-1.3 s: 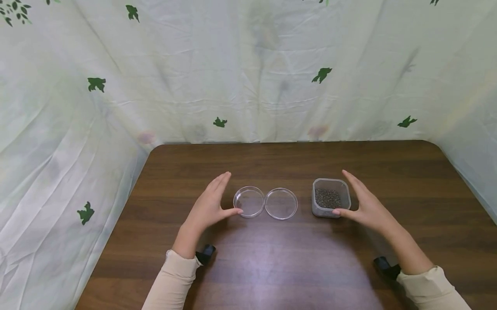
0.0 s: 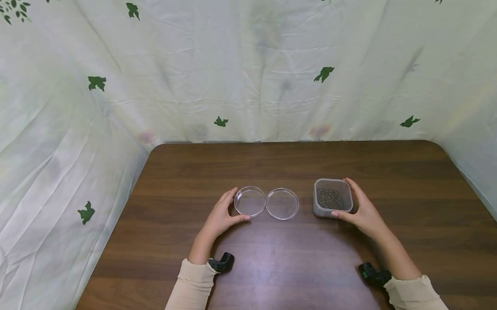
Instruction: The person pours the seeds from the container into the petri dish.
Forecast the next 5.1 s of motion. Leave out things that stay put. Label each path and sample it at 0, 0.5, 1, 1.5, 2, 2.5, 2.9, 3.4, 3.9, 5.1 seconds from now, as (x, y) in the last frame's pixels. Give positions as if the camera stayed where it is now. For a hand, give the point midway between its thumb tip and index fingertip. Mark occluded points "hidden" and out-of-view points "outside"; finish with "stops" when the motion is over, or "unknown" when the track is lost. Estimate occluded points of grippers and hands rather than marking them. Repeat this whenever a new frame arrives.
square plastic seed container: (332, 197) (332, 198) (332, 197) (329, 191) (319, 185) (305, 176) (290, 173) (277, 173) (273, 175) (264, 179)
right hand: (331, 194) (333, 195) (332, 194) (329, 188) (319, 182) (304, 174) (287, 172) (273, 172) (268, 175) (256, 182)

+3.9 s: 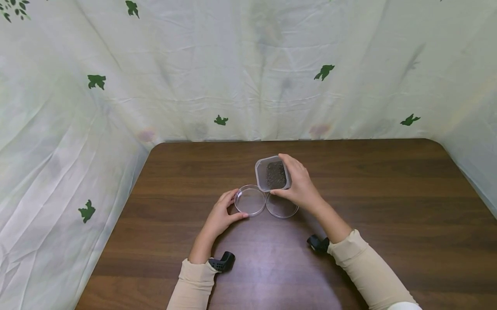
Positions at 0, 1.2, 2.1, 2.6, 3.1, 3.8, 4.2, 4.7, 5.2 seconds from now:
square plastic seed container: (273, 174) (264, 177) (262, 176) (260, 175) (259, 175) (259, 175) (259, 175) (260, 174) hidden
right hand: (268, 173) (256, 181) (252, 182) stops

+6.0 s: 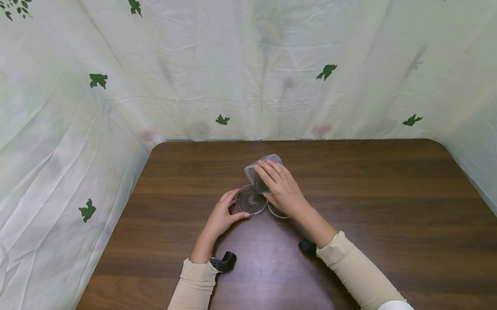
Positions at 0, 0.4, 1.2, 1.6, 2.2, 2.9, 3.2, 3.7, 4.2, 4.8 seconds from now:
square plastic seed container: hidden (262, 174) (263, 174) (266, 176) (271, 174) (281, 172) (288, 172) (300, 173) (315, 176) (331, 179)

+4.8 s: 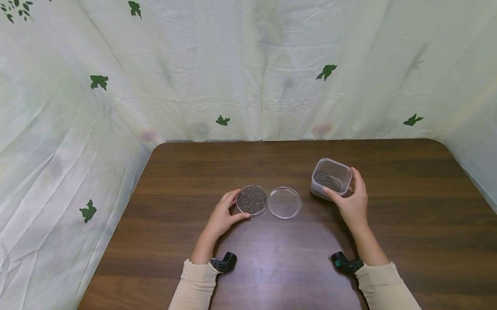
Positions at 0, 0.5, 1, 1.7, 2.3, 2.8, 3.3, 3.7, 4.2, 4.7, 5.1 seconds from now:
right hand: (330, 178) (337, 180) (339, 181) (344, 177) (328, 178) (307, 186) (292, 194) (288, 200) stops

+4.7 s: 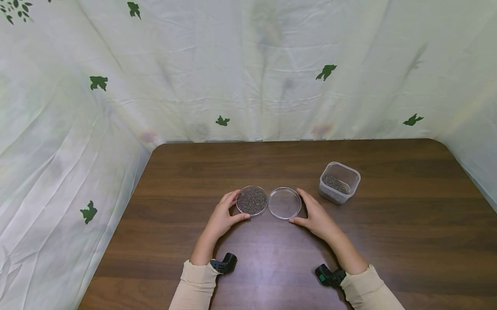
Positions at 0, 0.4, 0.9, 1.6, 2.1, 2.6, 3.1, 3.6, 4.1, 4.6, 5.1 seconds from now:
clear petri dish lid: (285, 203) (285, 202) (284, 200) (280, 198) (275, 197) (272, 196) (268, 196) (264, 194) (260, 194) (256, 194) (253, 197)
right hand: (285, 204) (286, 202) (285, 200) (280, 197) (272, 194) (264, 193) (259, 192) (255, 193) (253, 195) stops

